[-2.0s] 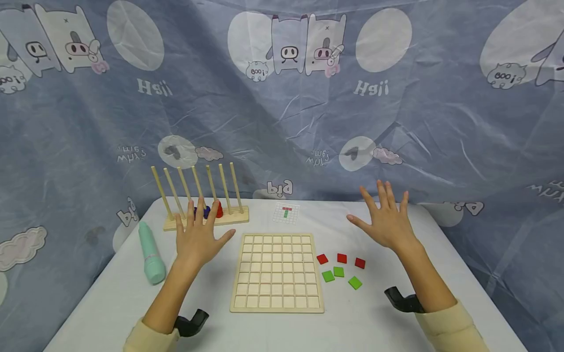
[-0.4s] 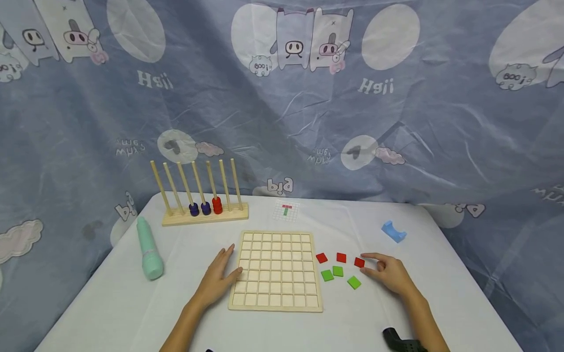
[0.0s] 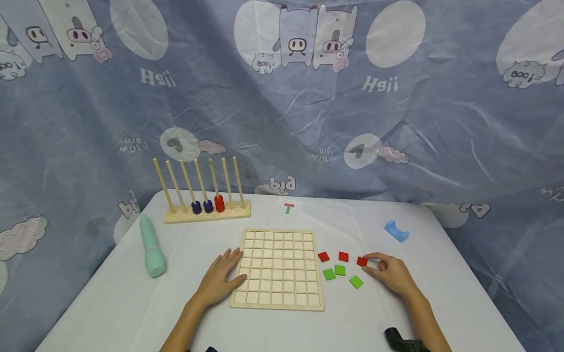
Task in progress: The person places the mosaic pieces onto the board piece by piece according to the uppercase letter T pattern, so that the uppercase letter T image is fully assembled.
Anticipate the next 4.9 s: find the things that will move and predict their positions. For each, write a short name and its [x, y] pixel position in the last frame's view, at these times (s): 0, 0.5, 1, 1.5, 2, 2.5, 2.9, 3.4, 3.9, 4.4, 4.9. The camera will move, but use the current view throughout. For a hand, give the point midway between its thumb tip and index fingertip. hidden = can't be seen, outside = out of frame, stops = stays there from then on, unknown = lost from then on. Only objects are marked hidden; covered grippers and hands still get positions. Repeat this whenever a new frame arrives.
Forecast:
red square tile: [362, 261] [363, 260] [334, 257] [298, 249] [289, 244] stops
right hand: [370, 265] [371, 263] [340, 259] [305, 251] [296, 244] [295, 245] [295, 245] [296, 244] [323, 249] [349, 256] [350, 257]

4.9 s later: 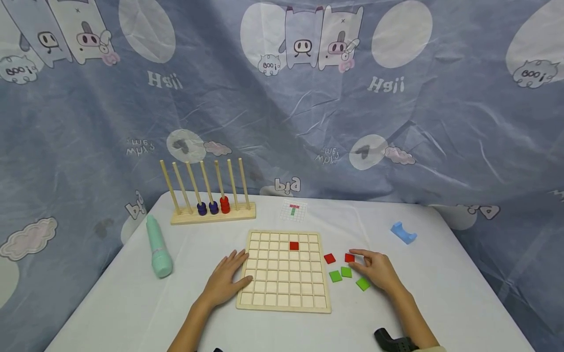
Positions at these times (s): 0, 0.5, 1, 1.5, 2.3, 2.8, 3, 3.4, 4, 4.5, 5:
red square tile: [350, 258] [349, 258] [349, 258] [349, 257] [316, 252] [289, 247] [286, 244] stops
right hand: [356, 259] [356, 261] [357, 261] [355, 260] [322, 253] [295, 248] [291, 245] [289, 244] [290, 245] [292, 246] [326, 250]

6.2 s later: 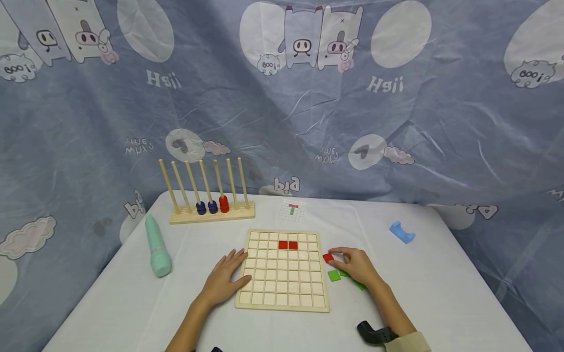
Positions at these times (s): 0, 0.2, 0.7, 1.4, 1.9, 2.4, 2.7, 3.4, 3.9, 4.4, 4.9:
red square tile: [328, 257] [328, 258] [329, 257] [324, 255] [301, 253] [282, 243] [275, 241] stops
right hand: [335, 258] [335, 258] [336, 259] [331, 257] [308, 254] [288, 243] [282, 242] [280, 242] [280, 244] [280, 244] [285, 248]

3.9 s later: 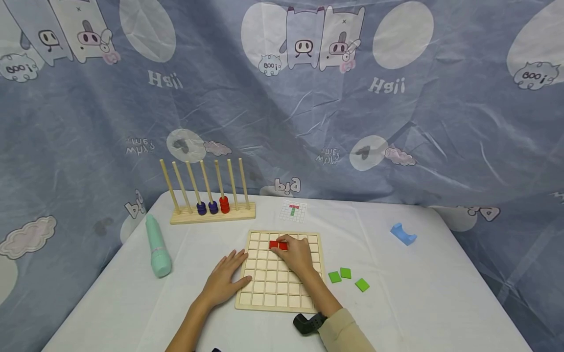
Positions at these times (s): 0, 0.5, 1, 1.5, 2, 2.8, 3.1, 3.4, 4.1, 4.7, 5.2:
green square tile: [334, 277] [334, 277] [334, 277] [334, 277] [334, 277] [335, 276] [334, 276] [335, 277] [334, 278] [332, 276] [311, 277]
right hand: [280, 245] [281, 245] [285, 249] [320, 260] [339, 271] [340, 277] [339, 278] [339, 279] [339, 279] [336, 279] [314, 280]

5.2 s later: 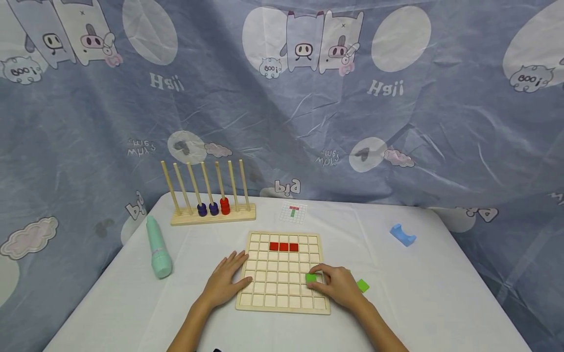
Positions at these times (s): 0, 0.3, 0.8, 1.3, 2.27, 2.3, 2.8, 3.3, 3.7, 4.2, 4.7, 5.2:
green square tile: [311, 278] [293, 274] [283, 257] stops
right hand: [315, 281] [297, 275] [287, 258] [288, 256] [291, 258] [292, 258] [324, 267] [354, 275] stops

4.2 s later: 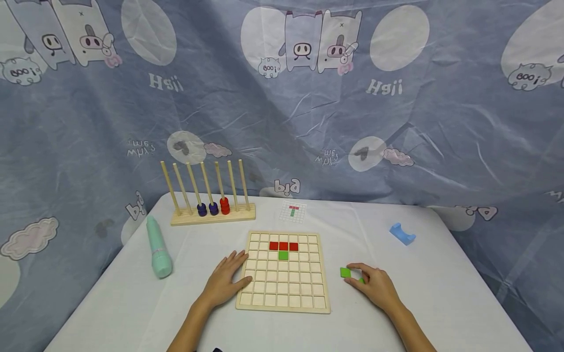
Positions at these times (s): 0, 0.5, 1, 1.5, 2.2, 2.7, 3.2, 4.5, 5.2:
green square tile: [345, 273] [345, 273] [345, 273] [340, 273] [304, 266] [284, 263] stops
right hand: [354, 274] [353, 274] [353, 275] [348, 274] [312, 268] [291, 265] [290, 266] [291, 267] [329, 272]

